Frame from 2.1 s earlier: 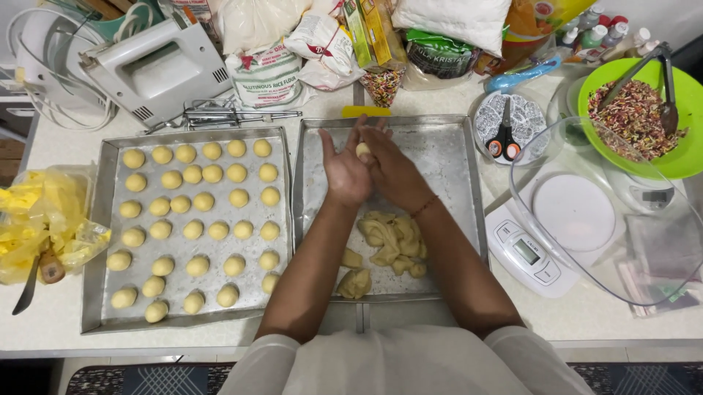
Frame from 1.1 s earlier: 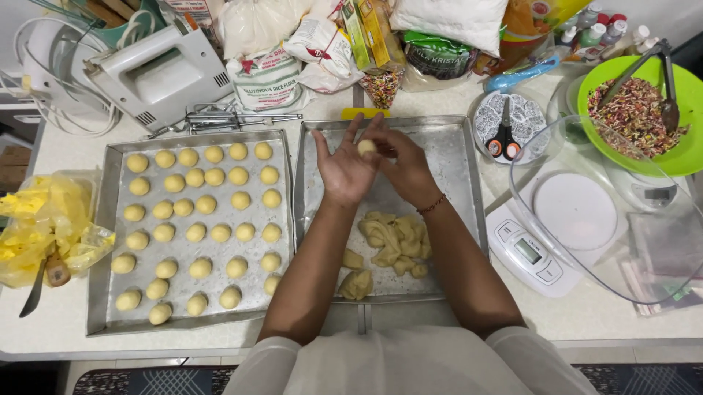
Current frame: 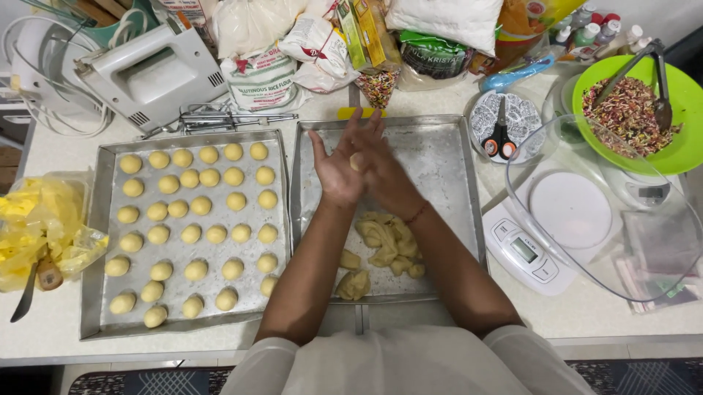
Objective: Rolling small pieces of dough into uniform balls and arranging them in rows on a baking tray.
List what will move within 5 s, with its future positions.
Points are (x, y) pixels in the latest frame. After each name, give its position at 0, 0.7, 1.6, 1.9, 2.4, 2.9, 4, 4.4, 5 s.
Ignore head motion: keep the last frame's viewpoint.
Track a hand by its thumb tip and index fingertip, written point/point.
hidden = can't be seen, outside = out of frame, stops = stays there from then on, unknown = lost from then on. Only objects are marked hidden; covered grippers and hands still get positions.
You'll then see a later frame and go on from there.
small dough ball: (357, 161) (353, 155) (357, 158) (353, 164) (346, 174) (351, 172) (360, 158) (364, 153) hidden
left hand: (304, 130)/(357, 107) (296, 132)/(352, 112) (302, 131)/(356, 113) (312, 134)/(363, 118) (308, 135)/(359, 119) (300, 139)/(347, 118) (326, 135)/(372, 119) (311, 132)/(356, 118) (320, 130)/(369, 120)
right hand: (360, 157)/(346, 147) (346, 168)/(338, 138) (361, 167)/(345, 145) (348, 173)/(329, 150) (350, 175)/(332, 153) (350, 177)/(334, 156) (360, 158)/(355, 135) (367, 160)/(360, 130) (357, 162)/(347, 138)

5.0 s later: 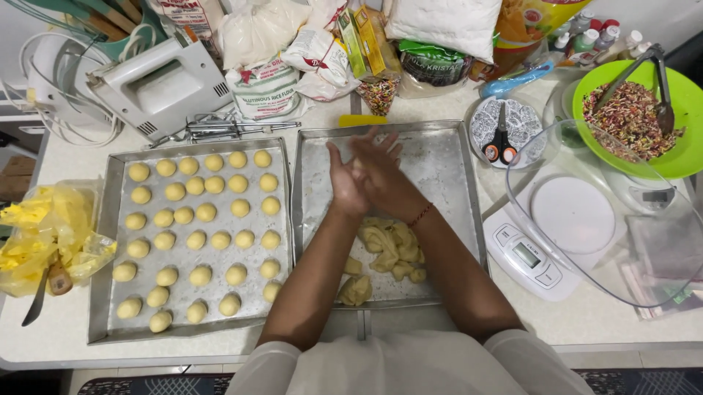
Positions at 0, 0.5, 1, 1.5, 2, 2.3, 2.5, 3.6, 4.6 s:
small dough ball: hidden hidden hidden (359, 177) (360, 166) (351, 178) (363, 162) (351, 168) (352, 164)
left hand: (321, 137)/(369, 127) (313, 143)/(364, 122) (313, 144)/(362, 125) (310, 144)/(356, 126) (313, 141)/(357, 122) (309, 142)/(355, 121) (319, 140)/(365, 123) (305, 143)/(353, 120) (300, 144)/(344, 117)
right hand: (357, 168)/(347, 144) (352, 179)/(338, 156) (348, 182)/(328, 163) (364, 180)/(341, 158) (363, 170)/(353, 147) (348, 179)/(330, 161) (360, 166)/(358, 146) (372, 158)/(361, 129) (351, 186)/(344, 153)

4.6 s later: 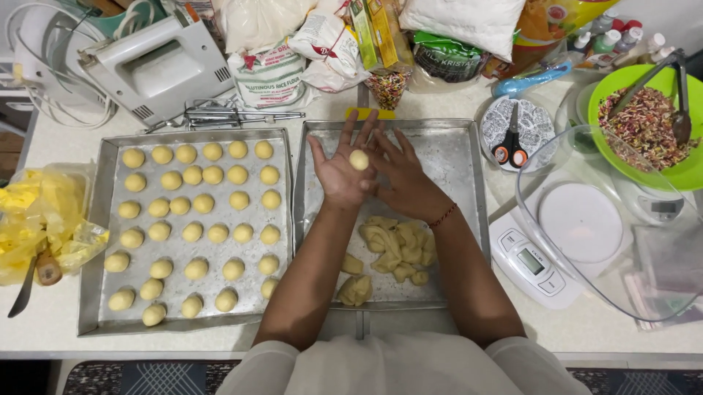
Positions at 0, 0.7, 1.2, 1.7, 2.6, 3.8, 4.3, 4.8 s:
small dough ball: (358, 160) (342, 170) (340, 173) (356, 157) (369, 151) (366, 157) hidden hidden
left hand: (305, 137)/(352, 111) (302, 135)/(352, 107) (300, 138)/(352, 109) (304, 139)/(354, 113) (315, 132)/(367, 114) (313, 135)/(360, 112) (331, 136)/(380, 120) (319, 136)/(371, 120)
right hand: (358, 185)/(351, 149) (345, 195)/(337, 153) (342, 201)/(333, 154) (354, 192)/(351, 144) (380, 152)/(380, 135) (359, 169)/(355, 137) (349, 183)/(344, 144) (355, 184)/(338, 160)

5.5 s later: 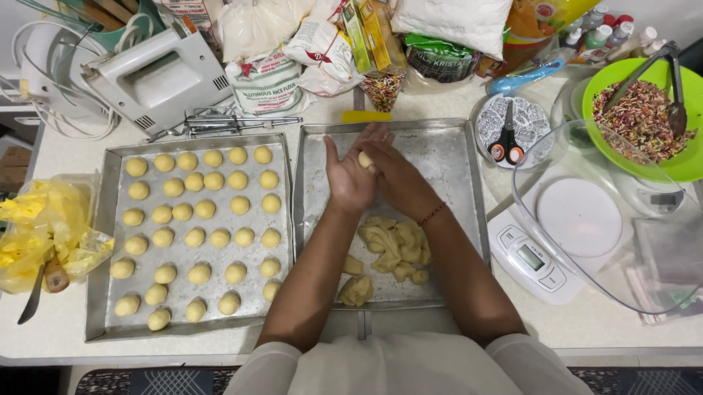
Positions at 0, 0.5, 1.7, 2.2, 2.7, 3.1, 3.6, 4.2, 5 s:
small dough ball: (365, 159) hidden (362, 166) (377, 152) (399, 129) (329, 149) (313, 149) (320, 147) (320, 147)
large mass of yellow dough: (397, 247) (397, 247) (397, 247) (397, 247) (397, 247) (403, 260) (401, 259) (390, 249) (408, 248)
left hand: (322, 135)/(372, 123) (319, 137)/(370, 122) (318, 138)/(369, 122) (316, 135)/(352, 121) (407, 240)/(404, 206) (403, 255)/(397, 224) (402, 260)/(397, 222) (376, 244)/(369, 223) (361, 295)/(364, 272)
right hand: (367, 166)/(356, 146) (354, 176)/(342, 157) (379, 163)/(362, 136) (375, 148)/(374, 140) (406, 129)/(400, 120) (330, 155)/(332, 134) (325, 156)/(317, 136) (377, 260)/(370, 218) (418, 232)/(395, 215)

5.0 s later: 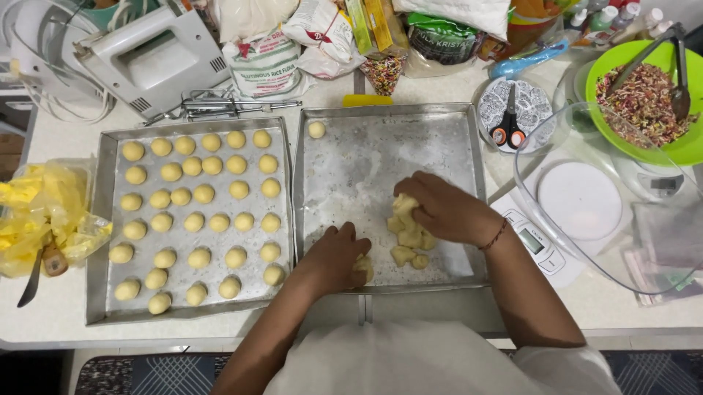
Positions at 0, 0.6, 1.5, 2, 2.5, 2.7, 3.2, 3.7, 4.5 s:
large mass of yellow dough: (409, 226) (401, 223) (394, 186) (384, 215) (390, 185) (384, 189) (381, 228) (382, 226) (377, 231)
small lump of dough scraps: (361, 268) (360, 249) hidden hidden hidden hidden hidden hidden hidden
left hand: (360, 277)/(363, 254) (364, 260)/(366, 230) (389, 185)/(374, 153) (395, 166)/(402, 175) (401, 214)/(380, 178) (386, 215)/(382, 179) (371, 211)/(364, 199) (385, 193)/(380, 180) (371, 189)/(371, 182)
right hand: (418, 214)/(395, 197) (403, 230)/(390, 203) (397, 180)/(398, 152) (389, 170)/(377, 164) (416, 153)/(401, 168) (403, 186)/(395, 183) (397, 202)/(390, 197) (395, 184)/(384, 164) (391, 198)/(393, 188)

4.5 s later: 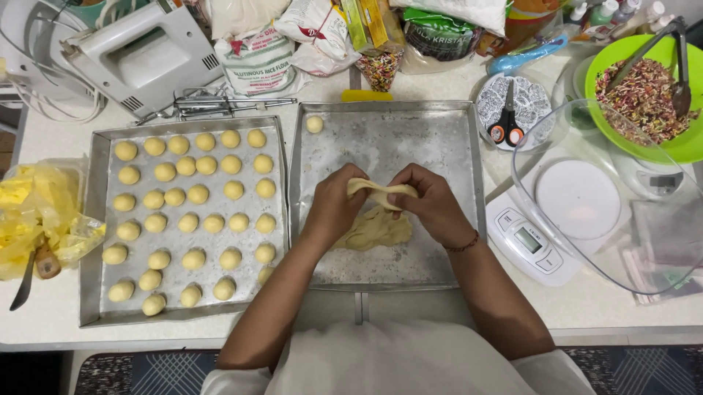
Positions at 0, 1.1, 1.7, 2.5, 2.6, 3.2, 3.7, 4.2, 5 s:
small flat piece of dough: (382, 191) (387, 153) (380, 172) (484, 148) (542, 156) (559, 205) (554, 203) (415, 166) (367, 180)
left hand: (366, 189)/(366, 181) (386, 184)/(364, 140) (380, 178)/(381, 180) (375, 185)/(385, 185) (379, 191)/(392, 187) (383, 209)/(393, 205) (379, 232)/(390, 192) (370, 170)/(385, 171) (365, 157)/(381, 167)
right hand: (387, 198)/(388, 188) (393, 147)/(391, 133) (377, 182)/(370, 161) (521, 187)/(505, 144) (561, 166)/(561, 142) (602, 193)/(604, 189) (556, 210)/(566, 204) (416, 180)/(434, 155) (360, 182)/(375, 173)

